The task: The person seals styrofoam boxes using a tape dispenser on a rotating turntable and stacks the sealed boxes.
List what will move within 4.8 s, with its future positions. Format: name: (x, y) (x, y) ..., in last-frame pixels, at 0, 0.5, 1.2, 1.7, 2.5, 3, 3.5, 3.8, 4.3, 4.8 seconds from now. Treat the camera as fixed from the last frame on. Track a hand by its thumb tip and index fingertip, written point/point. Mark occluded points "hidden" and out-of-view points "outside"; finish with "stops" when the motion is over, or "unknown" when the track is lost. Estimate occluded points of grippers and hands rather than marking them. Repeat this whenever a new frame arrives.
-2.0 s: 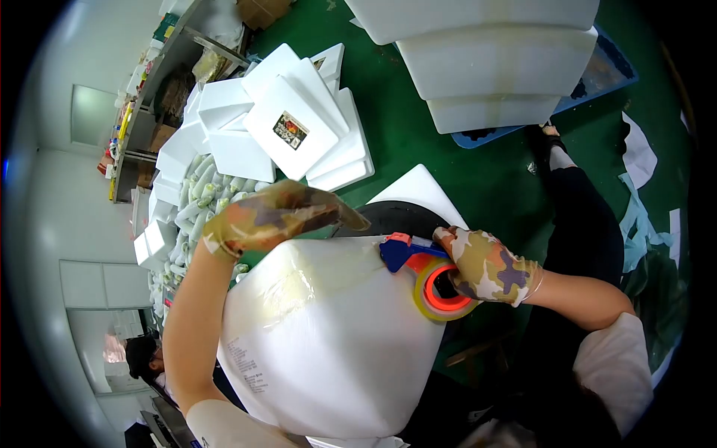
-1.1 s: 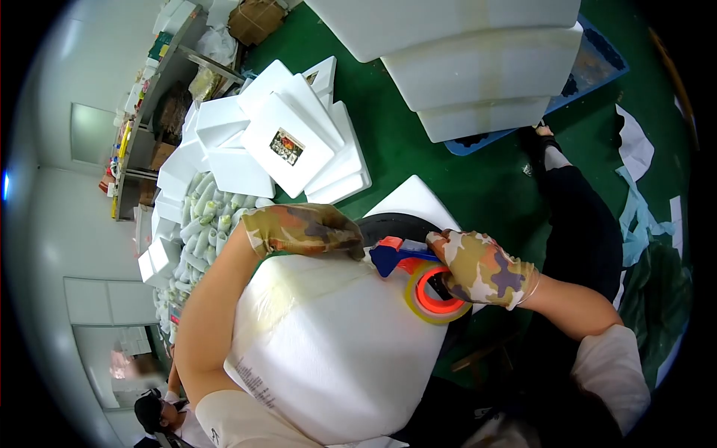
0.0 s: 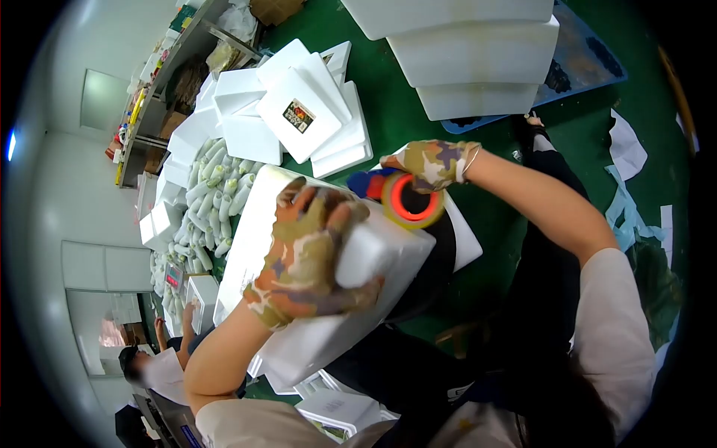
orange and blue tape dispenser: (401, 196) (476, 160) (309, 167) (337, 173) (403, 184) (491, 203) (480, 190) (511, 226) (499, 267) (420, 335)
white styrofoam box with label: (319, 274) (346, 262) (318, 233) (322, 259) (325, 269) (337, 244) (354, 254) (344, 247) (336, 265) (327, 266)
left hand: (360, 269)/(353, 211) (334, 175)/(314, 149) (249, 177)/(250, 173) (268, 195)/(273, 195) (351, 241)/(333, 183) (241, 176)/(225, 174) (369, 200)/(355, 155) (274, 143)/(255, 147) (228, 176)/(224, 183) (238, 169)/(229, 173)
right hand: (426, 189)/(393, 172) (492, 149)/(475, 129) (312, 157)/(310, 151) (336, 162)/(333, 156) (412, 169)/(382, 163) (501, 189)/(475, 165) (494, 179)/(466, 157) (522, 209)/(494, 187) (504, 251)/(479, 233) (423, 327)/(399, 305)

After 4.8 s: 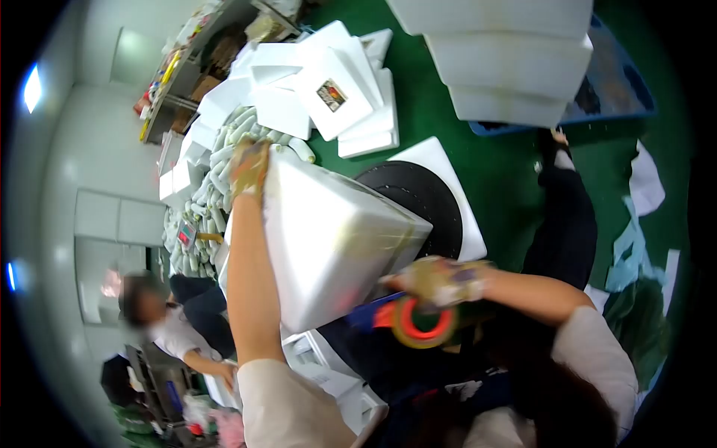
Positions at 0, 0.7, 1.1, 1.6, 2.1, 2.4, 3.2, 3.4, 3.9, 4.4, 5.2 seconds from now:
orange and blue tape dispenser: (411, 318) (348, 157) (355, 139) (377, 166) (524, 290) (515, 260) (523, 276) (520, 219) (530, 256) (499, 275) (535, 233)
white styrofoam box with label: (336, 237) (314, 213) (309, 239) (324, 217) (355, 249) (368, 230) (377, 241) (364, 200) (392, 202) (393, 197) (349, 204)
left hand: (267, 137)/(258, 140) (331, 297)/(308, 279) (235, 223)/(239, 240) (384, 304)/(395, 255) (418, 209)/(408, 177) (361, 132)/(359, 128) (338, 130)/(324, 126) (271, 167)/(260, 171) (448, 243)/(460, 198) (451, 221)/(456, 181) (402, 252)/(402, 239)
right hand: (415, 310)/(396, 286) (366, 149)/(341, 132) (358, 140)/(341, 109) (388, 163)/(373, 149) (532, 280)/(510, 257) (524, 255)/(508, 230) (536, 269)/(521, 242) (532, 216)/(522, 189) (543, 246)/(522, 222) (501, 261)/(485, 246) (547, 230)/(538, 200)

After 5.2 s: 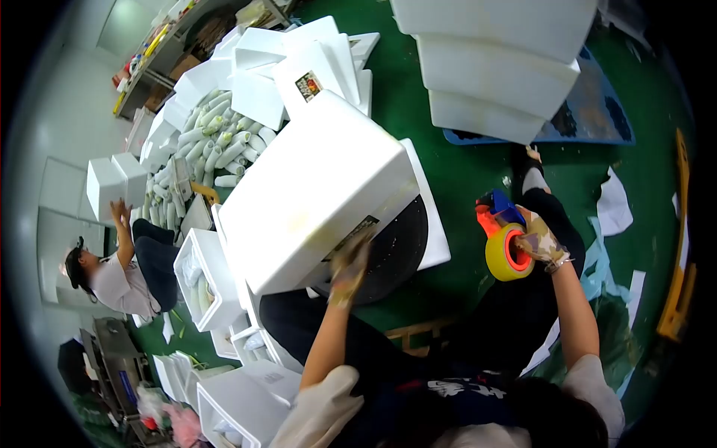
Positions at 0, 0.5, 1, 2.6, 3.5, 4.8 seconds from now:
orange and blue tape dispenser: (504, 239) (393, 123) (591, 174) (370, 212) (345, 238) (345, 238)
white styrofoam box with label: (316, 196) (326, 203) (331, 147) hidden hidden hidden
left hand: (368, 248)/(369, 235) (309, 283)/(301, 275) (180, 275)/(186, 246) (231, 323)/(230, 309) unknown
right hand: (516, 237)/(509, 208) (376, 118)/(366, 120) (575, 156)/(568, 112) (375, 214)/(395, 202) unknown

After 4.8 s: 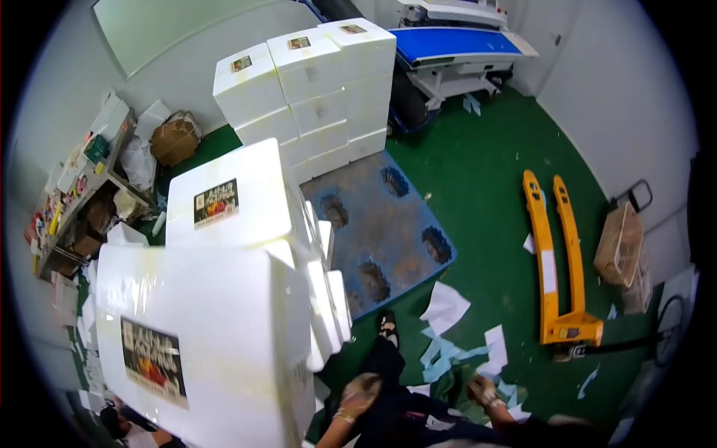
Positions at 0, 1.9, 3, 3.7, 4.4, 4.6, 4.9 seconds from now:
stack of two sealed styrofoam boxes: (241, 207) (241, 207) (251, 212) (213, 176) (230, 140) stops
right hand: (466, 384)/(468, 389) (202, 232)/(203, 239) (206, 218)/(218, 220) (191, 156)/(197, 161) (209, 113)/(214, 116) (215, 112)/(220, 113) (217, 108)/(222, 109)

